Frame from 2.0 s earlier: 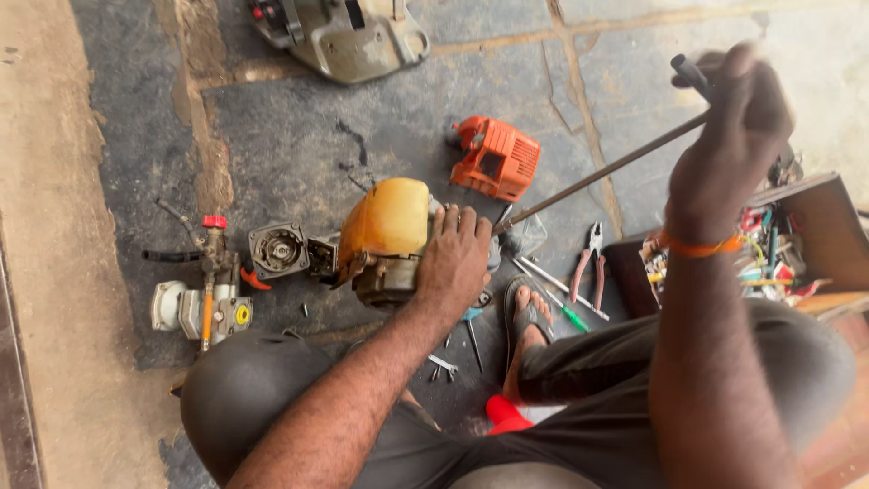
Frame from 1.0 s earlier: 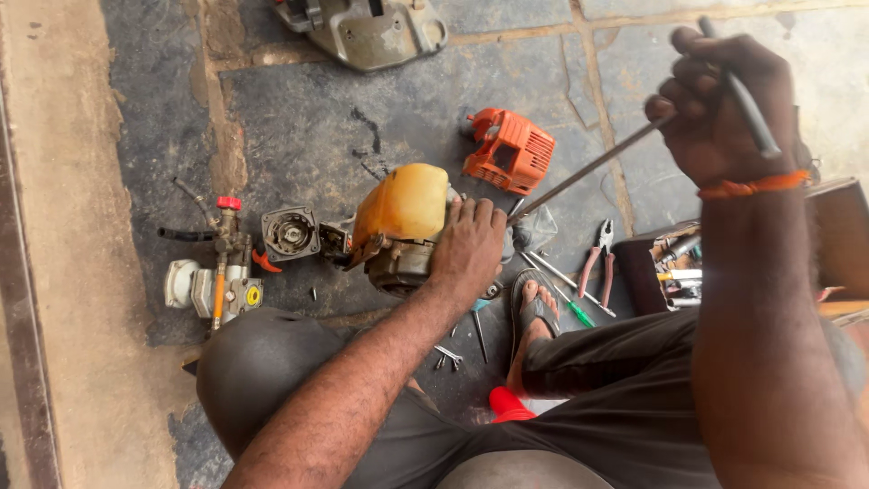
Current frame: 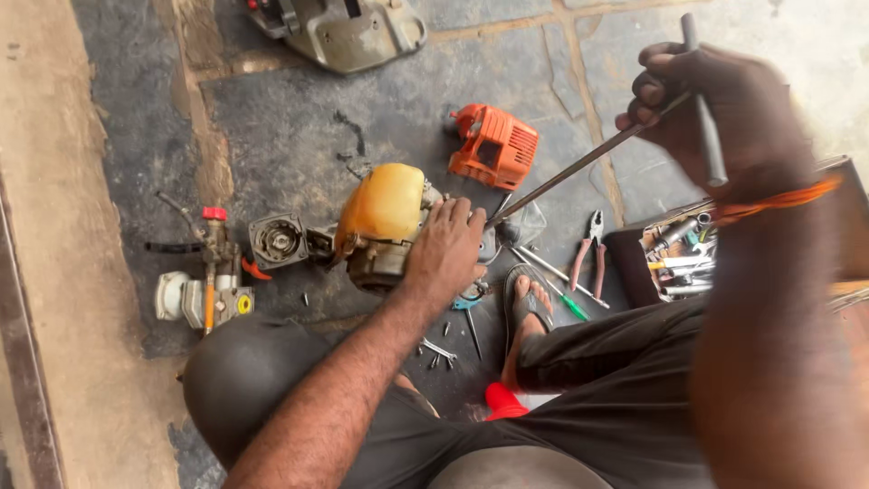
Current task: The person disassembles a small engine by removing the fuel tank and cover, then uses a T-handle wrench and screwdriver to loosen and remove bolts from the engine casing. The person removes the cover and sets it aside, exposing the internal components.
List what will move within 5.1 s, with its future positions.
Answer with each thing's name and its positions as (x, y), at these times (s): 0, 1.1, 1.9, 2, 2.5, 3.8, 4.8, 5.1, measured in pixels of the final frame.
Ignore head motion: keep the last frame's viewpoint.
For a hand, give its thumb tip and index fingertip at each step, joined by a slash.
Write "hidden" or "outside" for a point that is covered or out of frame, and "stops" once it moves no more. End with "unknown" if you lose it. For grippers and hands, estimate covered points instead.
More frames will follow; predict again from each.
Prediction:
small engine with yellow fuel tank: (407, 234) (420, 237) (421, 236) (421, 235) (406, 233) (392, 232) (390, 225) (392, 219)
long steel T-handle wrench: (591, 158) (597, 181) (590, 166) (580, 184) (554, 157) (486, 131) (473, 136) (474, 112)
pink-handled pliers: (591, 250) (591, 250) (591, 250) (591, 250) (591, 250) (591, 250) (551, 248) (551, 183)
left hand: (483, 273)/(477, 213) (455, 220)/(394, 154) (435, 213)/(390, 153) (420, 213)/(381, 154) (486, 269)/(466, 190) (478, 253)/(445, 194) (463, 209)/(454, 211) (465, 202)/(449, 206)
right hand: (671, 59)/(652, 62) (725, 76)/(682, 115) (724, 77)/(698, 92) (715, 90)/(682, 114) (667, 67)/(647, 71) (652, 81)/(588, 90) (539, 225)/(535, 232) (559, 214)/(537, 202)

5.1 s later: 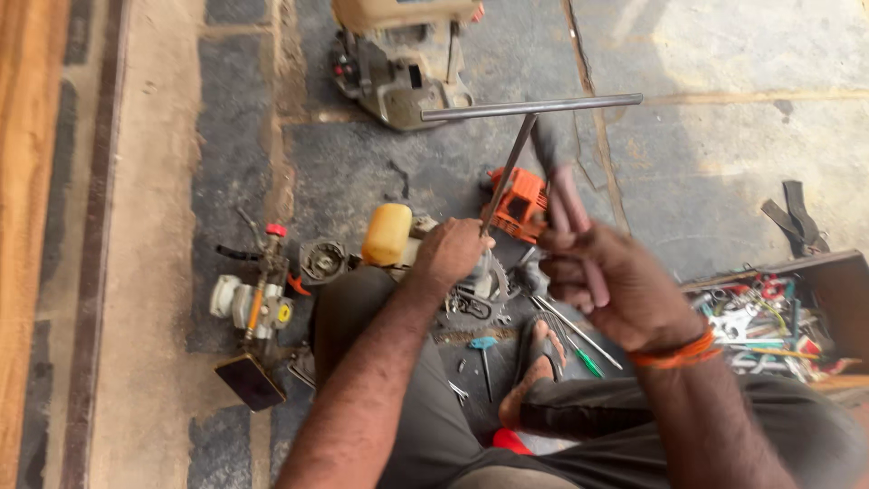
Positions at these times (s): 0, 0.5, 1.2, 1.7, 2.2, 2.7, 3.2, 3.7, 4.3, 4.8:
small engine with yellow fuel tank: (426, 251) (420, 247) (421, 243) (326, 302) (326, 302) (326, 302) (326, 302) (326, 302) (329, 307) (361, 278)
long steel T-handle wrench: (508, 171) (491, 172) (456, 254) (445, 249) (444, 187) stops
pink-handled pliers: (568, 211) (549, 242) (536, 276) (489, 224) (480, 200) (558, 235) (572, 295) stops
left hand: (493, 243)/(478, 246) (490, 239)/(477, 237) (472, 246)/(475, 242) (499, 262)/(490, 197) (506, 237)/(483, 207) (415, 278)/(394, 256) (273, 330)/(272, 335) (277, 317)/(289, 331) (283, 293)/(285, 306) (334, 265)/(324, 263)
right hand: (575, 247)/(557, 237) (565, 275)/(549, 243) (528, 273)/(526, 274) (494, 247)/(489, 254) (471, 221)/(478, 212) (552, 259)/(555, 257) (553, 311)/(587, 293) (423, 257)/(434, 246) (366, 328)/(379, 325) (394, 313)/(389, 312)

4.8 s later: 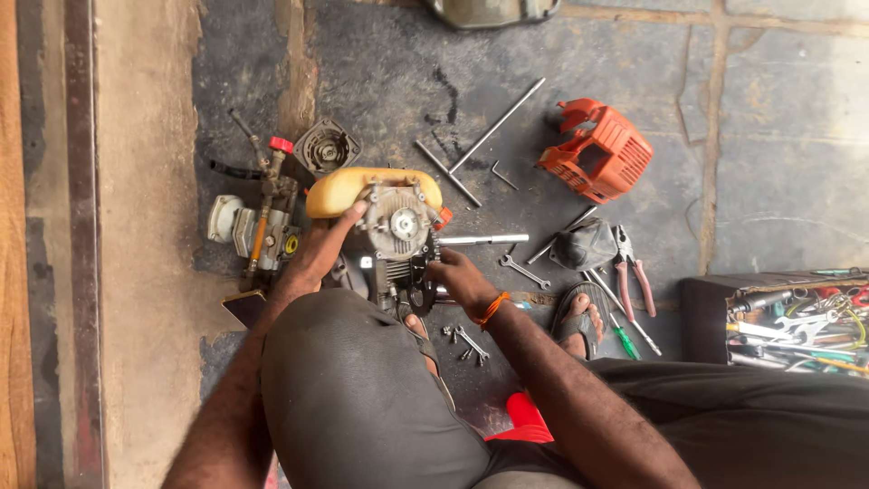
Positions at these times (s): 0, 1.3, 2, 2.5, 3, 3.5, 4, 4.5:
small engine with yellow fuel tank: (391, 228) (494, 196) (500, 187) (534, 163) (527, 256) (515, 248) (532, 244) (494, 263)
left hand: (360, 206)/(348, 194) (491, 167)/(452, 128) (506, 162)/(440, 125) (515, 153)/(451, 96) (522, 235)/(474, 167) (512, 236)/(480, 152) (518, 253)/(510, 182) (473, 193)/(436, 186)
right hand: (423, 267)/(416, 262) (552, 191)/(512, 187) (566, 173)/(524, 169) (614, 165)/(572, 145) (600, 270)/(560, 245) (583, 280)/(529, 257) (595, 254)/(537, 252) (525, 273)/(518, 261)

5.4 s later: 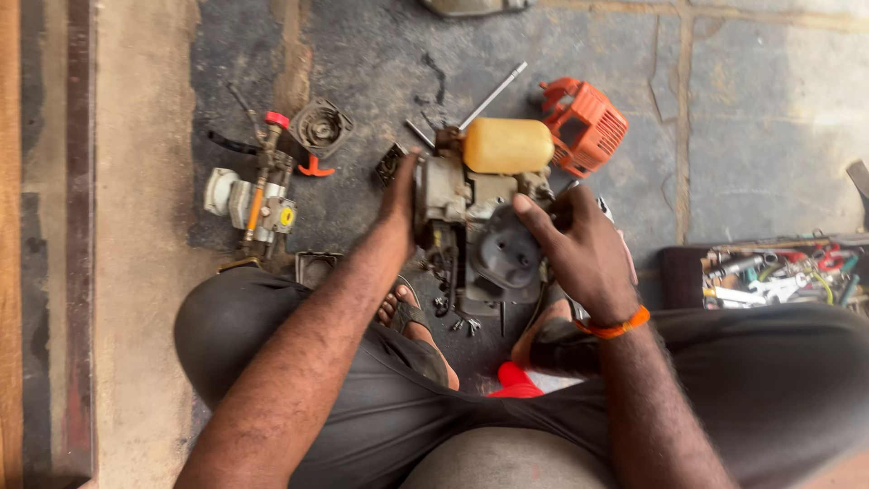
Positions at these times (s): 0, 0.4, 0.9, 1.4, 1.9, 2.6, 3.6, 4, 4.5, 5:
small engine with yellow fuel tank: (489, 204) (470, 189) (462, 200) (467, 214) (462, 218) (497, 231) stops
teal T-handle screwdriver: (501, 318) (501, 318) (501, 318) (501, 318) (501, 318) (501, 318) (501, 318) (501, 318) (579, 267) (684, 199)
left hand: (409, 152)/(437, 175) (393, 146)/(442, 163) (382, 163)/(395, 186) (414, 170)/(424, 199) (461, 260)/(492, 280) (520, 217)/(465, 146) (521, 224)/(465, 160) (525, 221)/(496, 137) (524, 225)/(504, 169) (520, 221)/(507, 167)
right hand: (522, 204)/(557, 220) (516, 182)/(542, 197) (490, 211)/(528, 200) (490, 202)/(519, 174) (457, 191)/(427, 170) (536, 162)/(536, 119) (576, 200)/(579, 212) (591, 195)/(583, 213) (506, 289)/(507, 279) (688, 208)/(677, 224)

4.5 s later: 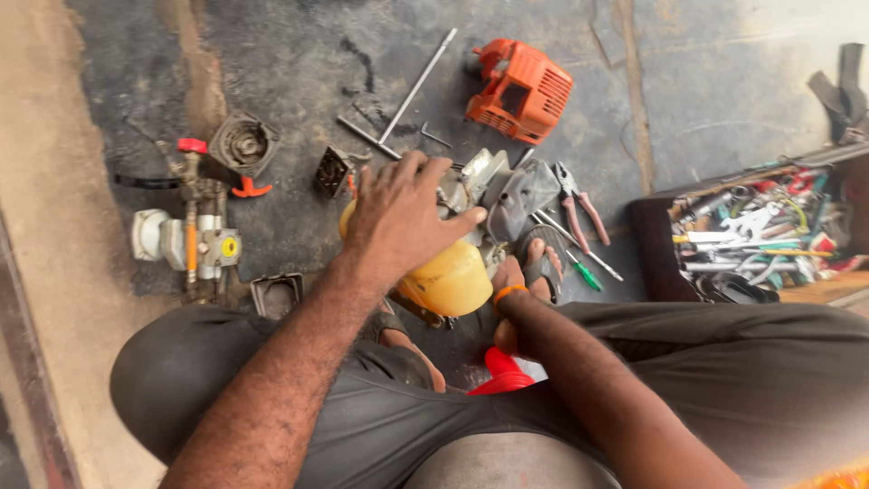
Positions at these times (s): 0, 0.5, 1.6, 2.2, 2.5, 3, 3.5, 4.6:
teal T-handle screwdriver: (541, 247) (622, 174) (604, 206) (594, 207) (592, 205) (593, 207) (584, 211) (595, 199)
left hand: (471, 220)/(441, 161) (468, 215)/(445, 157) (464, 212)/(442, 157) (470, 222)/(450, 161) (470, 226)/(457, 163) (469, 225)/(454, 161) (456, 237)/(436, 172) (460, 233)/(439, 172)
right hand: (478, 273)/(479, 262) (640, 171)/(632, 187) (641, 200)/(626, 211) (610, 209)/(608, 214) (614, 231)/(631, 217) (642, 219)/(645, 187) (607, 226)/(610, 230) (639, 218)/(653, 181)

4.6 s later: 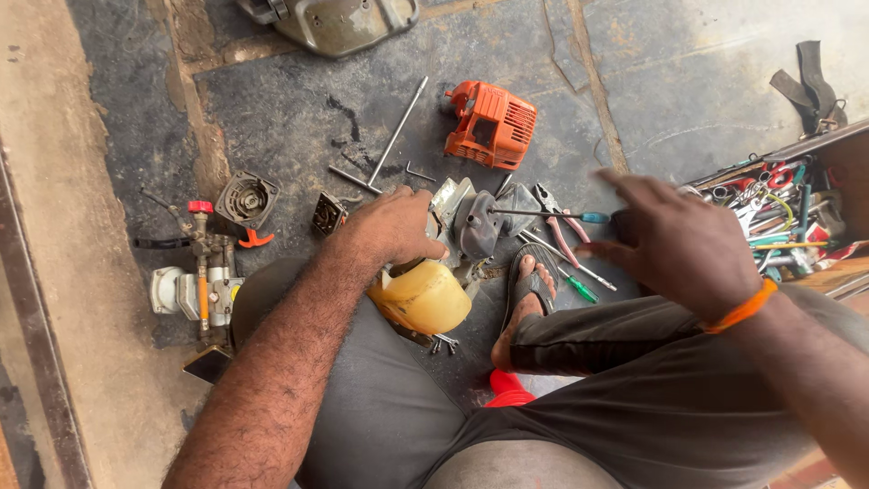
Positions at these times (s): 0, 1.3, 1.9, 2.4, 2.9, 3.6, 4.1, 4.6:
left hand: (441, 259)/(418, 205) (445, 255)/(424, 205) (445, 257)/(423, 205) (444, 257)/(423, 204) (452, 248)/(422, 185) (489, 214)/(498, 208) stops
right hand: (600, 228)/(612, 193) (601, 216)/(585, 245) (600, 238)/(603, 205) (591, 250)/(580, 205) (597, 242)/(575, 212) (585, 227)/(579, 241) (605, 209)/(591, 218) (604, 209)/(597, 198)

